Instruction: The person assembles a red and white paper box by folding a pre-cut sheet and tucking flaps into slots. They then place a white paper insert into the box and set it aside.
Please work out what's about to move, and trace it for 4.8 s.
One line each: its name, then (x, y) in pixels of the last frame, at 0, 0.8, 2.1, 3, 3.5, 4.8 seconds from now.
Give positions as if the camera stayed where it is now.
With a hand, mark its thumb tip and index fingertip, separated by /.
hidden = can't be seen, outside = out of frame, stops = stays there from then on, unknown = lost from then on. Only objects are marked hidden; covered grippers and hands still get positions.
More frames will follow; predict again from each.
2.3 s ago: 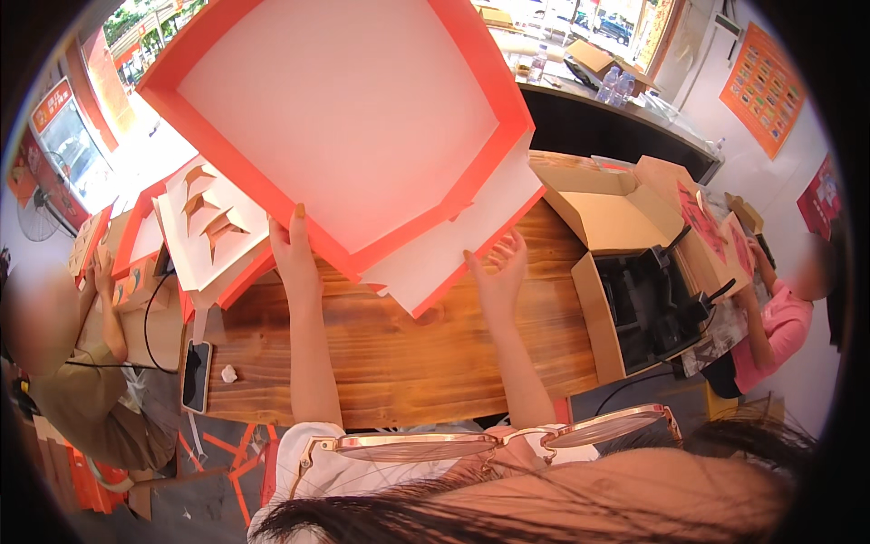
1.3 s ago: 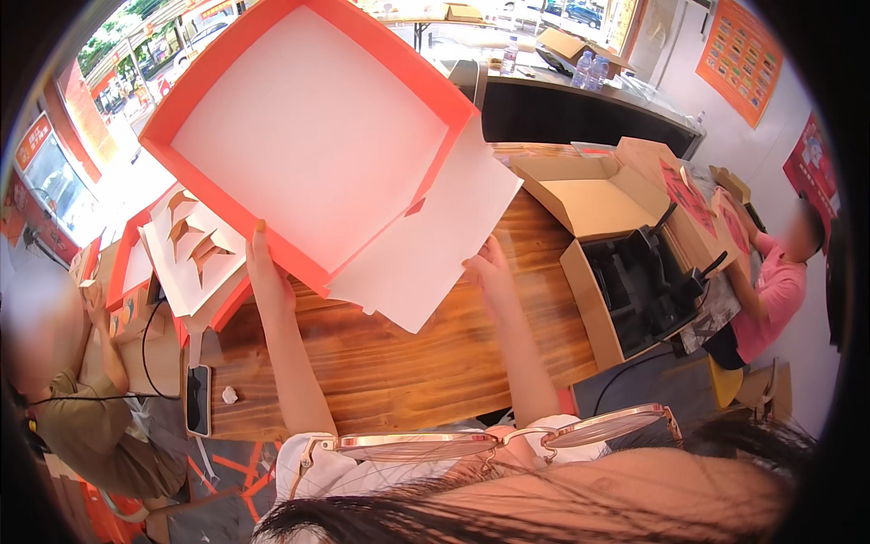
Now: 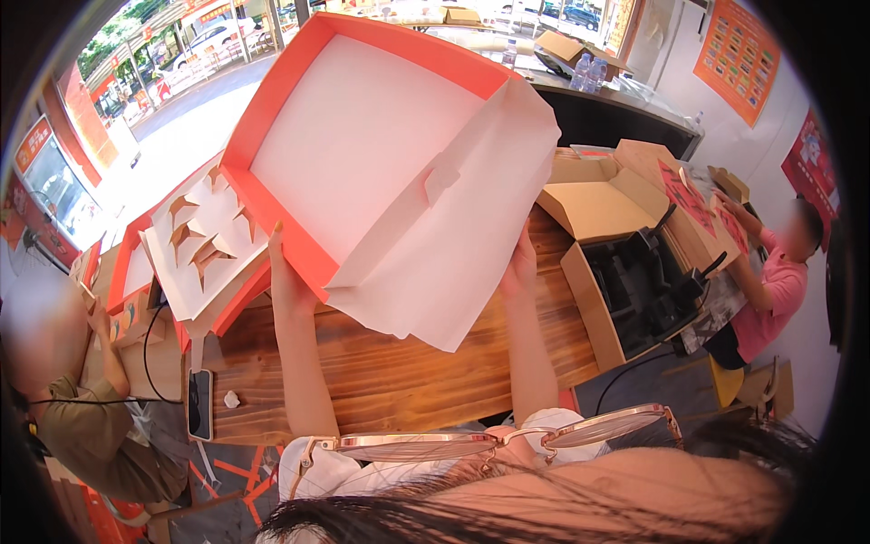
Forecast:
red and white paper box: (370, 160) (370, 129) (467, 180) (385, 139) (311, 157) (298, 163)
left hand: (277, 222)/(299, 210) (372, 221)/(369, 212) (338, 250)/(343, 226) (316, 235)/(304, 215) (275, 229)/(268, 219) (223, 240)/(239, 222)
right hand: (524, 225)/(511, 209) (453, 282)/(450, 256) (628, 143)/(605, 129) (390, 291)/(379, 248) (409, 290)/(404, 267) (463, 250)/(456, 236)

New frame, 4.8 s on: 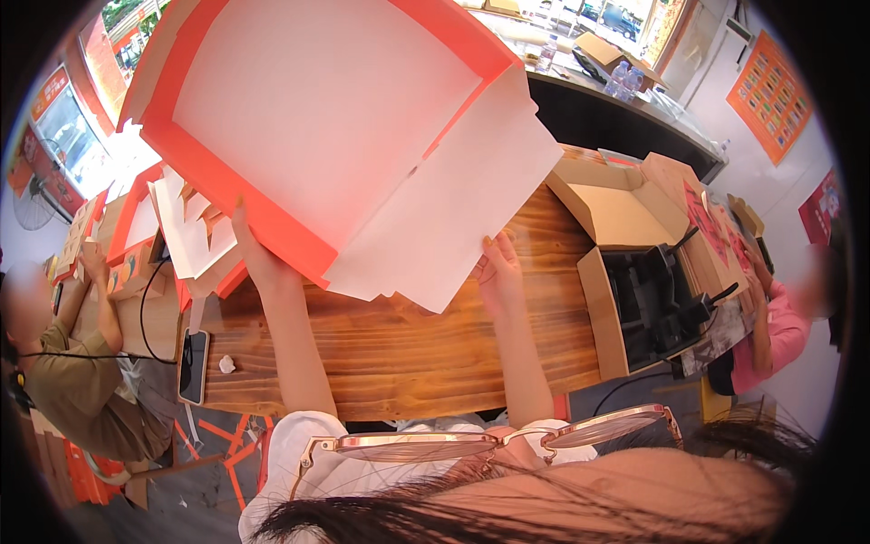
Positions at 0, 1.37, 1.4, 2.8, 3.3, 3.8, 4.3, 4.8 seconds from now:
red and white paper box: (330, 125) (400, 141) (400, 142) (361, 134) (363, 137) stops
left hand: (239, 198)/(258, 180) (272, 188)/(290, 174) (273, 189)/(292, 173) (291, 194)/(301, 183) (293, 195)/(297, 188) (290, 197)/(290, 190) (286, 205)/(298, 192) (291, 206)/(298, 192)
right hand: (487, 238)/(482, 223) (563, 227)/(551, 201) (563, 226)/(551, 200) (511, 223)/(499, 204) (495, 240)/(491, 230) (504, 255)/(503, 245) (494, 264)/(488, 251) (483, 261)/(482, 247)

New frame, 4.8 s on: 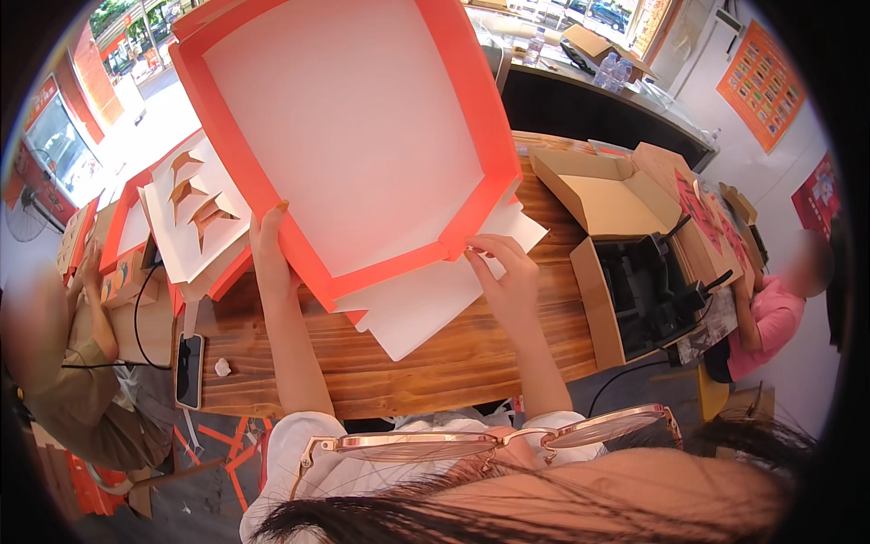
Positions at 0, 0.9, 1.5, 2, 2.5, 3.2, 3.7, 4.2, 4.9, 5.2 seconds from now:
red and white paper box: (348, 139) (350, 131) (356, 128) (366, 127) (373, 126) (375, 127) (359, 132) (349, 151) (386, 125) (394, 121)
left hand: (279, 206)/(286, 192) (303, 209)/(290, 190) (321, 209)/(299, 188) (333, 208)/(307, 189) (344, 208)/(316, 188) (345, 208)/(317, 187) (326, 203)/(301, 187) (260, 201)/(267, 189) (324, 196)/(329, 181) (379, 217)/(381, 199)
right hand: (474, 255)/(472, 240) (462, 229)/(467, 233) (460, 239)/(465, 235) (466, 239)/(470, 237) (469, 239)/(473, 235) (472, 240)/(475, 234) (489, 239)/(490, 236) (568, 233)/(563, 226) (422, 297)/(423, 267) (398, 258)/(413, 225)

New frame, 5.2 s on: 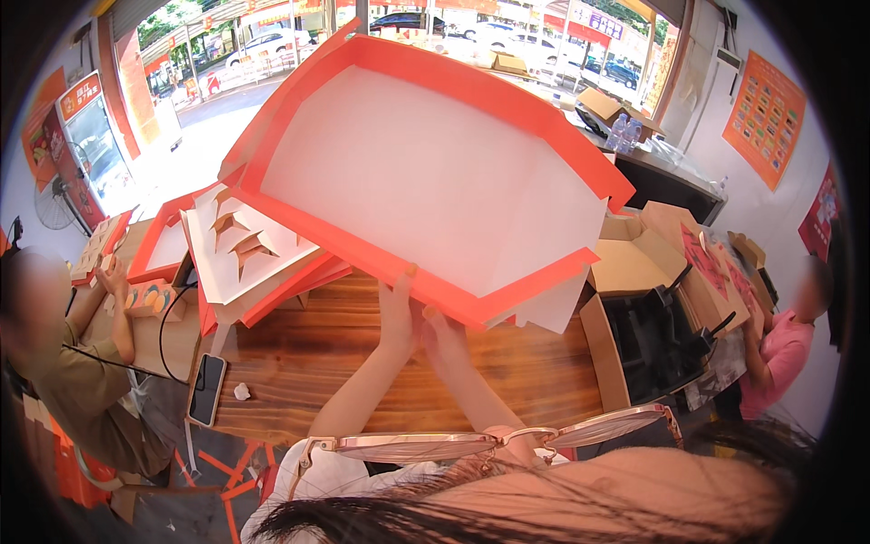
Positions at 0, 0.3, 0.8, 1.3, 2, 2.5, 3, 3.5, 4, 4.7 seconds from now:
red and white paper box: (424, 184) (475, 174) (584, 214) (499, 231) (436, 181) (441, 186) (433, 181) (432, 207) (417, 191) (413, 185)
left hand: (407, 267)/(409, 253) (467, 306)/(460, 280) (370, 273)/(345, 227) (379, 263)/(378, 242) (348, 253)/(336, 234) (351, 255)/(342, 235) (340, 256)/(334, 237) (324, 269)/(330, 251) (311, 258)/(322, 244) (339, 264)/(335, 236)
right hand: (421, 306)/(435, 279) (532, 284)/(534, 264) (706, 247)/(692, 228) (638, 186)/(627, 175) (486, 336)/(466, 300) (482, 355)/(449, 325) (474, 332)/(445, 301) (497, 275)/(491, 259) (540, 267)/(538, 245) (516, 210)/(544, 176)

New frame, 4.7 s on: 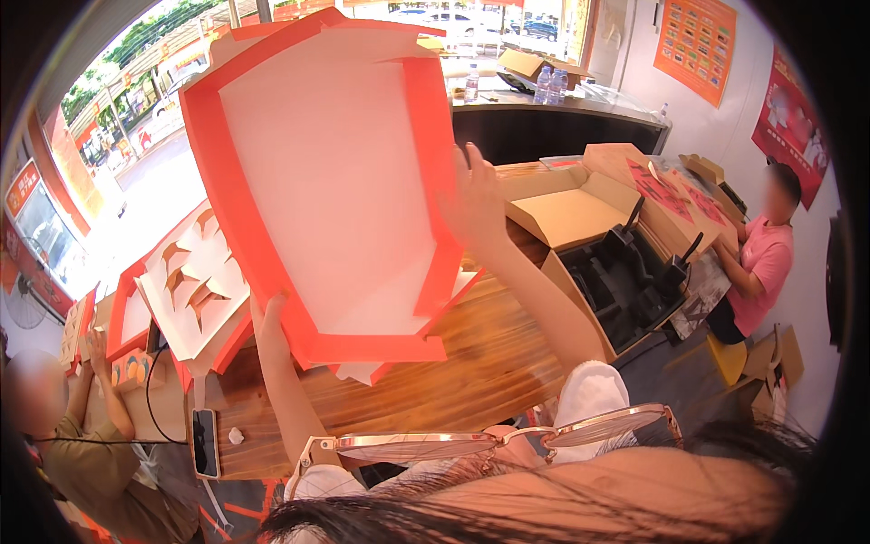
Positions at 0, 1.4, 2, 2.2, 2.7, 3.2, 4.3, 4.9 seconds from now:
red and white paper box: (330, 197) (300, 208) (272, 191) (278, 181) (298, 177) (354, 178) (352, 175) (394, 179)
left hand: (280, 294)/(272, 267) (220, 310)/(210, 290) (227, 307)/(200, 287) (224, 312)/(200, 292) (203, 323)/(207, 309) (214, 311)/(224, 293) (236, 289)/(248, 274) (256, 291)/(270, 274)
right hand: (441, 191)/(460, 150) (483, 207)/(489, 168) (390, 177)/(408, 126) (404, 164)/(418, 120) (499, 131)/(483, 140) (534, 146)/(511, 140) (511, 170)/(544, 145) (590, 151)/(578, 149)

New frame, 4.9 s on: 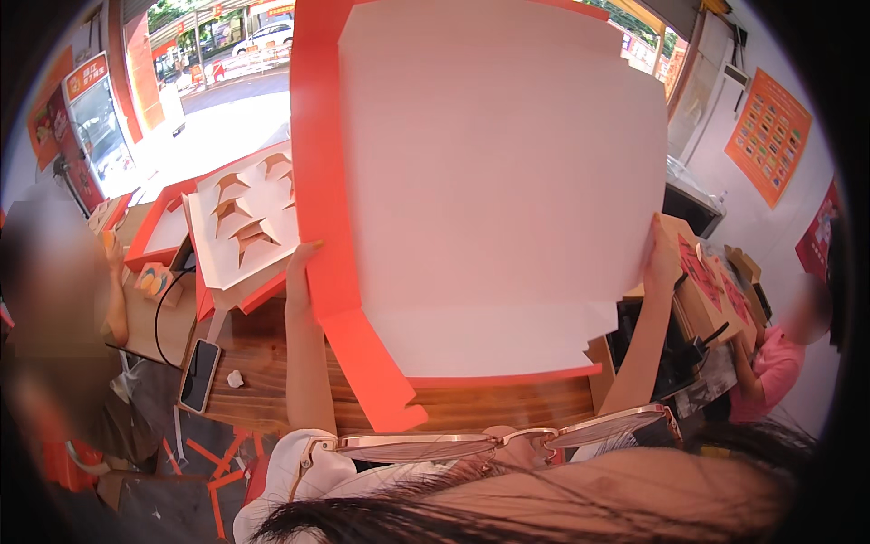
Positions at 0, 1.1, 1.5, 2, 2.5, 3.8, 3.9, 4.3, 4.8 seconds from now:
red and white paper box: (483, 184) (537, 188) (543, 207) (587, 169) (635, 162) (495, 228) (500, 222) (513, 233) (503, 239)
left hand: (317, 243)/(335, 232) (382, 247)/(336, 199) (393, 252)/(367, 204) (312, 242)/(358, 216) (445, 204)/(407, 170) (311, 228)/(348, 208) (313, 231)/(348, 213) (362, 225)/(389, 221) (362, 231)/(389, 230)
right hand: (655, 216)/(645, 211) (764, 235)/(744, 209) (749, 228)/(733, 215) (753, 237)/(736, 222) (794, 212)/(784, 201) unknown

